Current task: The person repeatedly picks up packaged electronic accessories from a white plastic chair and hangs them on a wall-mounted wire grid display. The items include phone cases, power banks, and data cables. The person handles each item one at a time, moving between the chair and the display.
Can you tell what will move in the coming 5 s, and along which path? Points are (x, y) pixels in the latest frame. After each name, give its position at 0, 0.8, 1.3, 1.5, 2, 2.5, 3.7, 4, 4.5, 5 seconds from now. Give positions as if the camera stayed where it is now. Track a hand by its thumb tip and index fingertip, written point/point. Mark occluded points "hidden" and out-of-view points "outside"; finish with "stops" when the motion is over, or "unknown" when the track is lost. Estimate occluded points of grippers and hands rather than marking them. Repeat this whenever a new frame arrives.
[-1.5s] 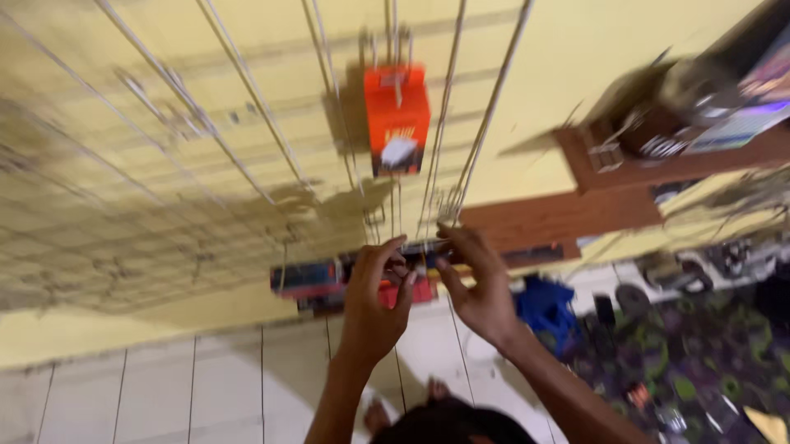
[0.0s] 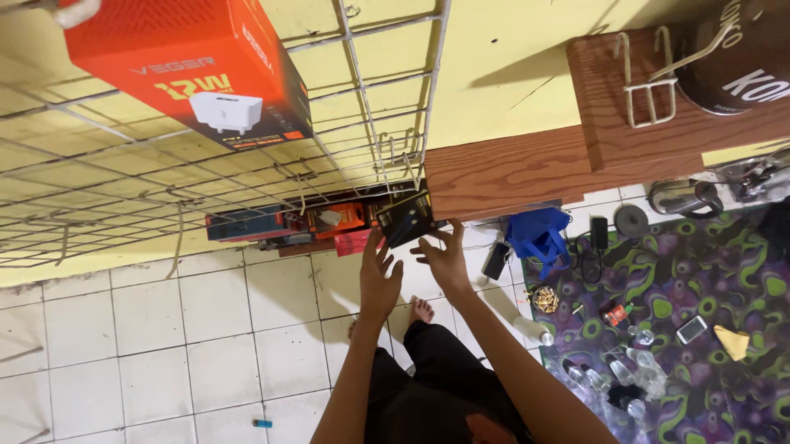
yellow and black data cable box: (405, 218) (302, 295) (107, 331) (3, 319) hidden hidden hidden hidden hidden hidden
yellow and black data cable box: hidden hidden (417, 189) (417, 189) (417, 189) (417, 189) (417, 189) (417, 189) (461, 249) (422, 331)
left hand: (399, 263)/(374, 228) (300, 326)/(251, 260) (119, 349)/(46, 274) (37, 325)/outside unknown
right hand: (422, 241)/(446, 217) (357, 274)/(364, 217) (210, 333)/(209, 261) (138, 316)/(149, 213) unknown

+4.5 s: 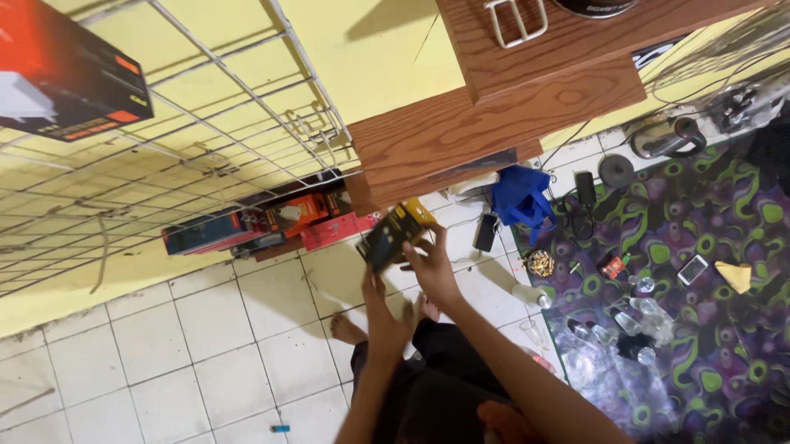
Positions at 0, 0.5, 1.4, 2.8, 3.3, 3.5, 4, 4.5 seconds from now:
yellow and black data cable box: (395, 234) (313, 336) hidden hidden hidden hidden hidden hidden
black and red Pioneer earphone box: hidden hidden hidden (481, 197) (492, 217) (501, 270) (354, 378) outside
left hand: (409, 301)/(369, 266) (315, 367)/(262, 308) unknown
right hand: (406, 249)/(422, 226) (358, 325)/(352, 266) unknown

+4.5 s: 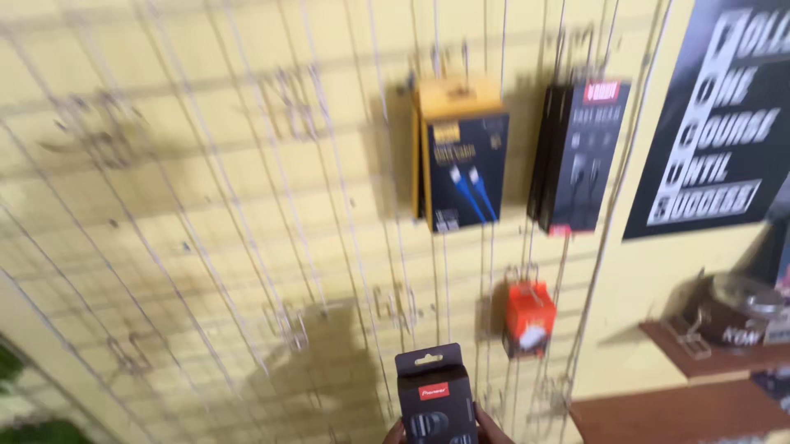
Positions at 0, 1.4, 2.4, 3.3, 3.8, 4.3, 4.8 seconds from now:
black and red Pioneer earphone box: (436, 405) (302, 117) stops
left hand: (435, 414)/(407, 364) (351, 387)/(338, 343) outside/(629, 436) outside outside outside outside
right hand: (458, 439)/(463, 379) (441, 438)/(447, 372) outside outside outside outside outside/(454, 426)

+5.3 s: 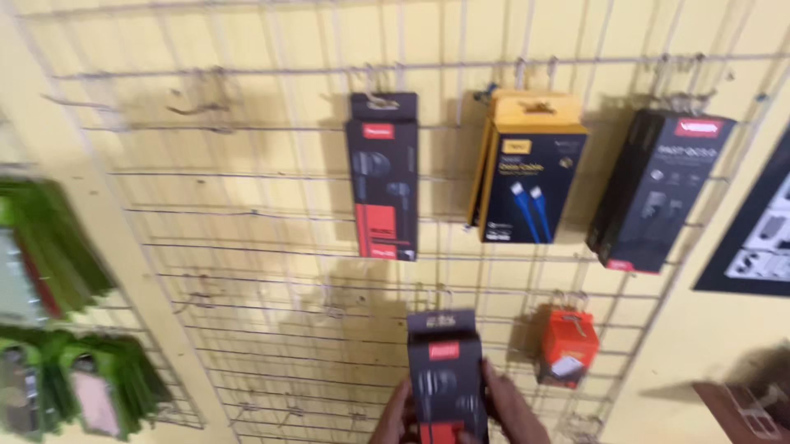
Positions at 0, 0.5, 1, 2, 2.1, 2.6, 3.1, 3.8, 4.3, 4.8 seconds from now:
black and red Pioneer earphone box: (447, 388) (363, 194) (366, 145) (340, 157) (343, 161) (389, 215) stops
left hand: (422, 396)/(424, 366) (344, 244)/(310, 152) (342, 264)/(319, 193) (328, 164)/(298, 80) (330, 162)/(307, 79) (349, 257)/(306, 196) outside outside outside outside
right hand: (470, 404)/(486, 343) (361, 221)/(395, 146) (365, 222)/(387, 180) (337, 173)/(337, 94) (341, 160)/(331, 83) (367, 287)/(376, 228) outside outside outside outside

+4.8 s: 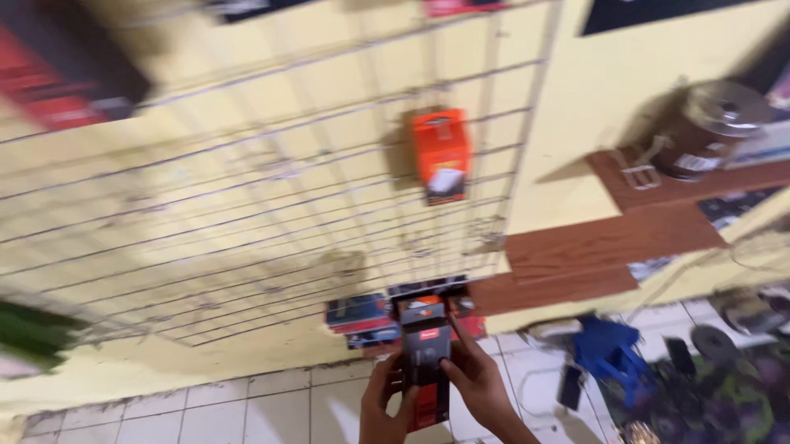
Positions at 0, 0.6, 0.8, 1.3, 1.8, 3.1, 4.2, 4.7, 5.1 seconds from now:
black and red Pioneer earphone box: (427, 364) (228, 399) (213, 394) (260, 352) outside outside outside outside outside
left hand: (411, 391)/(397, 356) (281, 413)/(260, 392) (275, 421)/(247, 400) (311, 367)/(310, 323) (74, 302)/(5, 209) outside outside (223, 342)/(228, 317) (353, 389)/(355, 379)
right hand: (443, 364)/(453, 317) (285, 409)/(277, 372) (292, 394)/(320, 332) (286, 386)/(289, 325) (98, 290)/(27, 213) outside outside (365, 356)/(380, 331) (454, 402)/(457, 387)

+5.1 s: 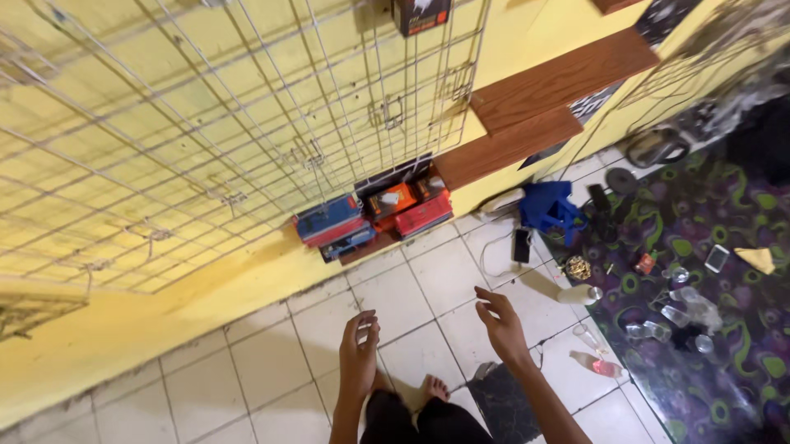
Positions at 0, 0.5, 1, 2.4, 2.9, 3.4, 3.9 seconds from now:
red Fast QC3.0 cable box: (423, 215) (423, 215) (427, 210) (309, 354) (125, 388) hidden hidden
left hand: (375, 323)/(372, 313) (356, 274)/(336, 261) (424, 246)/(400, 227) (333, 361)/(268, 315) (194, 374)/(110, 310) unknown
right hand: (480, 305)/(478, 290) (416, 265)/(417, 247) (448, 230)/(459, 206) (325, 319)/(317, 247) (180, 370)/(168, 276) unknown

